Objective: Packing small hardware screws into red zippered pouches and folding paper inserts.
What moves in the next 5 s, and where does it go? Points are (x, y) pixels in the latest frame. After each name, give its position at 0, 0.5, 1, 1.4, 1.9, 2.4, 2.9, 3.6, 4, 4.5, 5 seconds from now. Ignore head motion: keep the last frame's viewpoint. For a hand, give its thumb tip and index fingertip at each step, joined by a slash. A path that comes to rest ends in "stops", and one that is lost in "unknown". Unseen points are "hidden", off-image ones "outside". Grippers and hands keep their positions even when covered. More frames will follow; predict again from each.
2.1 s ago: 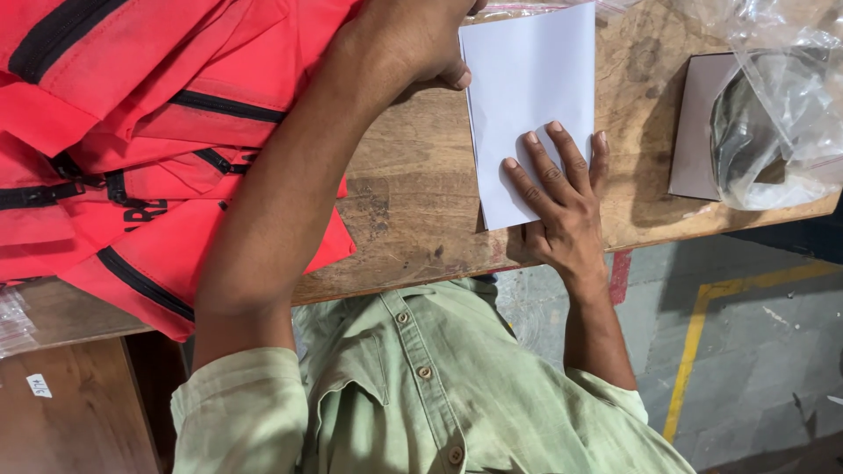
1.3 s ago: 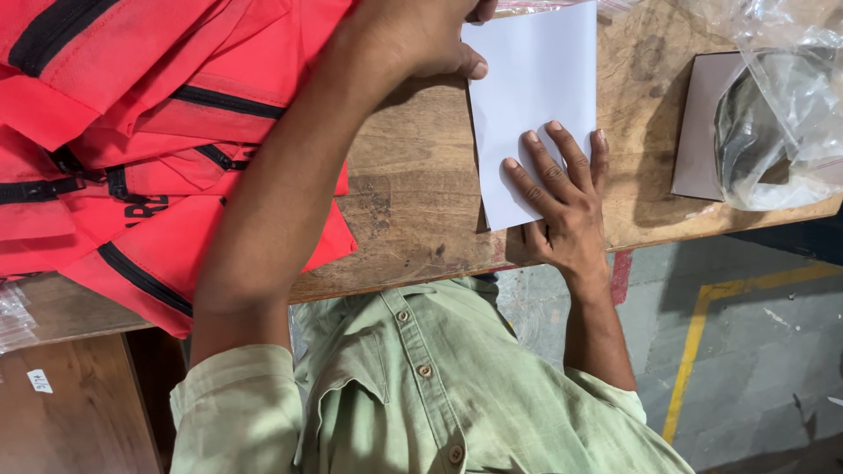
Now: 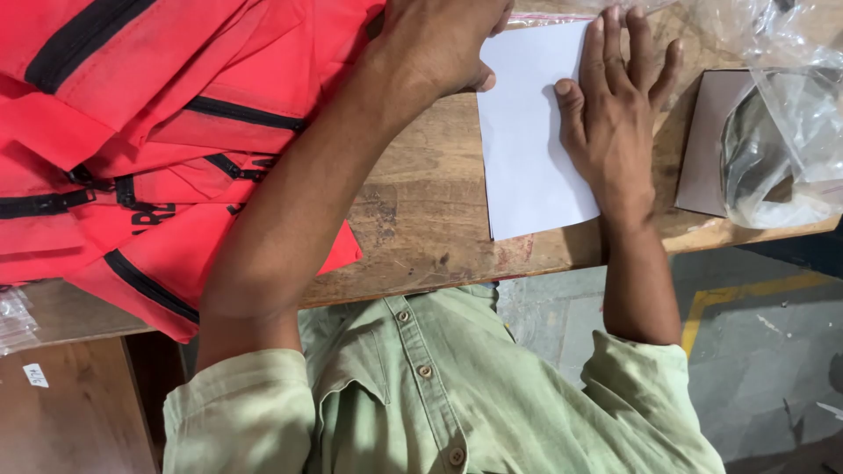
white paper insert: (540, 129) (541, 132) (542, 131) (608, 85) (547, 84) (526, 88) (523, 89) (526, 87) (528, 88) (528, 91) (526, 98)
right hand: (565, 79)/(599, 22) (578, 198)/(595, 158) (600, 124)/(633, 85) (636, 117)/(631, 113) (555, 143)/(578, 99) (524, 160)/(522, 108) (514, 162)/(502, 117) (517, 170)/(496, 117) (507, 174)/(498, 115) (509, 168)/(500, 119) (560, 195)/(554, 150)

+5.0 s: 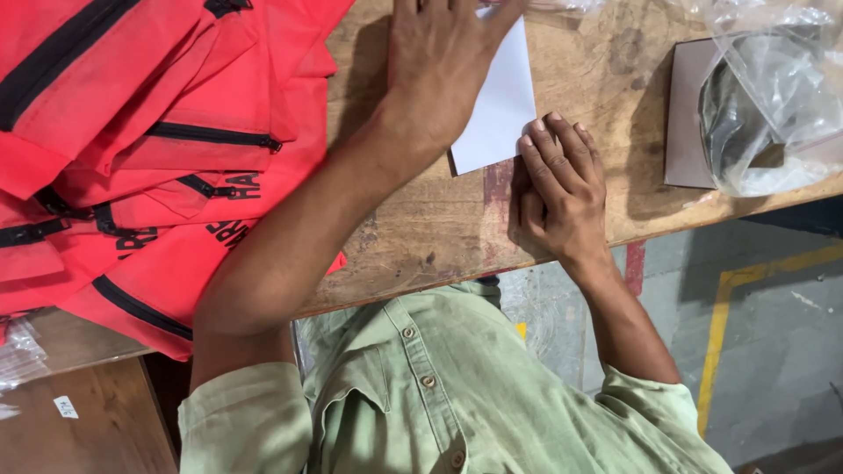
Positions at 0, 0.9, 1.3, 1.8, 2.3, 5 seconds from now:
white paper insert: (490, 92) (491, 89) (488, 88) (487, 86) (498, 79) (557, 147)
left hand: (456, 62)/outside (481, 90)/(534, 50) (481, 76)/(561, 14) (480, 63)/outside (471, 62)/outside (528, 118)/(534, 106)
right hand: (536, 185)/(524, 141) (545, 171)/(541, 143) (570, 108)/(532, 49) (557, 143)/(535, 86) (513, 137)/(542, 136) outside

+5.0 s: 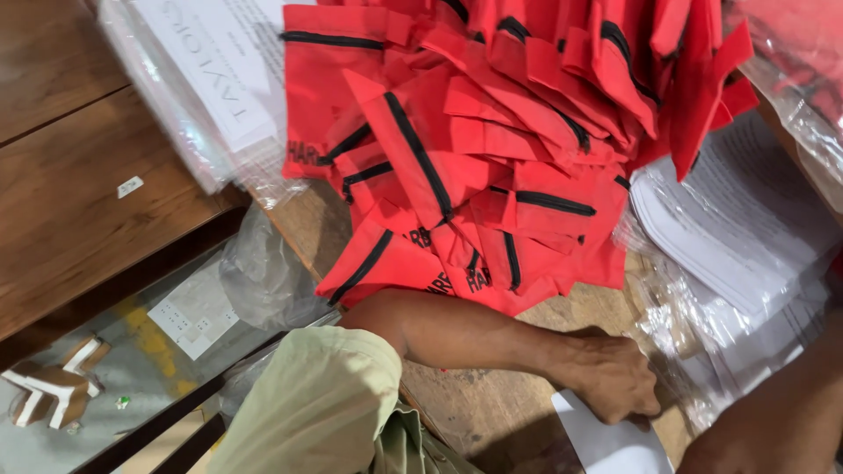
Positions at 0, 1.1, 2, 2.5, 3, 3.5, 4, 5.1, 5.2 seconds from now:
white paper insert: (613, 440) outside (680, 465) (625, 416) (631, 407) (644, 409) (648, 411) (639, 408) (635, 408)
red zippered HARDWARE pouch: hidden (661, 317) (657, 322) (666, 317) (658, 306) (668, 313) (650, 301) (636, 310) (632, 315)
left hand: (616, 407)/(623, 405) outside (628, 360)/(634, 348) (634, 355)/(638, 350) (637, 359)/(636, 356) (630, 361)/(636, 363) (619, 356)/(630, 356) (638, 366)/(650, 356) (644, 376)/(658, 366)
right hand: (831, 102)/(816, 108) (674, 403)/(677, 402) outside (647, 443)/(648, 421) (654, 428)/(657, 411) (660, 425)/(677, 419) (660, 425)/(677, 417) (651, 419)/(673, 408) (645, 414)/(665, 405)

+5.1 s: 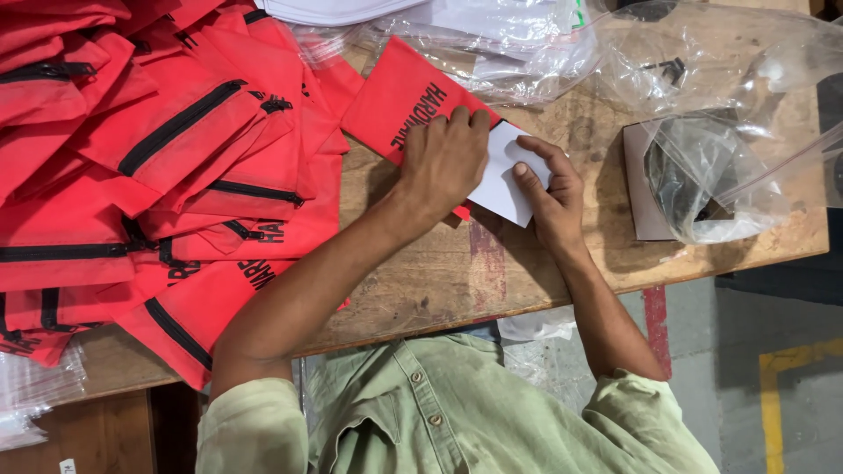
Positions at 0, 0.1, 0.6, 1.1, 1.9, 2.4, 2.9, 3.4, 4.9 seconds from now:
white paper insert: (507, 171) (507, 174) (514, 169) (518, 176) (484, 176) (462, 176) (464, 171) (475, 169) hidden
red zippered HARDWARE pouch: (421, 121) (424, 128) (432, 131) (441, 138) (435, 137) (424, 140) (424, 140) (438, 137) (426, 138)
large clear plastic bag of hex keys: (714, 86) (714, 86) (714, 86) (714, 86) (714, 86) (714, 86) (714, 86) (714, 86) (763, 90)
left hand: (473, 149)/(469, 133) (483, 149)/(481, 131) (495, 144)/(485, 136) (506, 151)/(493, 147) (495, 148)/(484, 145) (470, 153)/(464, 150) (464, 152)/(456, 151) (477, 149)/(465, 146) (468, 150)/(456, 148)
right hand: (519, 167)/(521, 141) (515, 168)/(518, 144) (543, 189)/(561, 143) (551, 187)/(541, 172) (489, 183)/(510, 153) (472, 194)/(479, 173) (513, 183)/(512, 171) (816, 245)/(812, 235) (667, 54)/(665, 49)

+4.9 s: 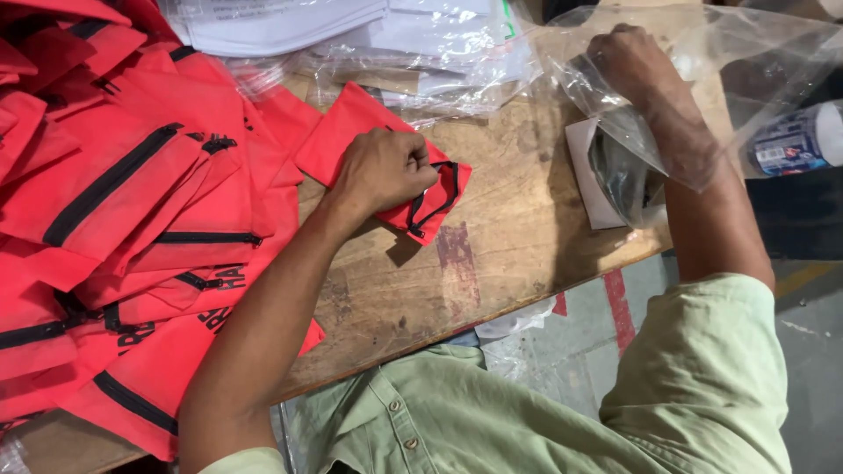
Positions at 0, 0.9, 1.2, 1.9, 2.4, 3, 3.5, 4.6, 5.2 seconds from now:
red zippered HARDWARE pouch: (382, 162) (385, 159) (382, 157) (381, 164) (379, 163) (391, 173) (415, 166) (399, 187) (381, 172)
large clear plastic bag of hex keys: (685, 82) (692, 109) (664, 82) (558, 62) stops
left hand: (425, 169)/(414, 168) (423, 165)/(411, 165) (423, 163)/(413, 164) (426, 166)/(419, 164) (431, 163)/(428, 168) (438, 177)/(434, 176) (457, 186)/(457, 174) (453, 195)/(451, 180) (446, 151)/(441, 156)
right hand: (597, 56)/(594, 51) (688, 38)/(686, 29) (794, 52)/(781, 52) (452, 171)/(463, 163) (445, 186)/(443, 152) (526, 198)/(532, 183) (682, 181)/(664, 162) unknown

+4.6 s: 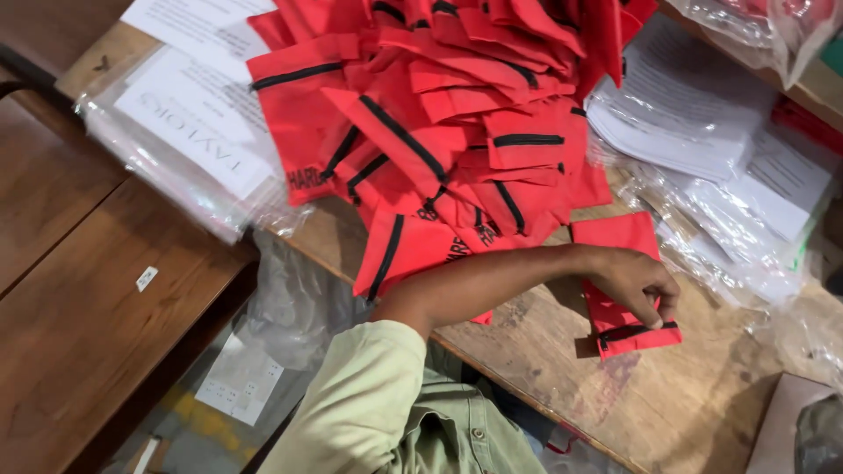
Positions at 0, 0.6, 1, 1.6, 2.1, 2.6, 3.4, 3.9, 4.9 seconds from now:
red zippered HARDWARE pouch: (623, 283) (618, 262) stops
bunch of small black screws: hidden hidden hidden (654, 238) (661, 238) (638, 248) stops
left hand: (652, 325)/(654, 315) (679, 293)/(661, 293) (648, 220)/(673, 252) (627, 209)/(661, 229) (634, 250)/(670, 225) (625, 262)/(667, 228) (630, 205)/(668, 228) (623, 201)/(665, 228) (624, 201)/(664, 230)

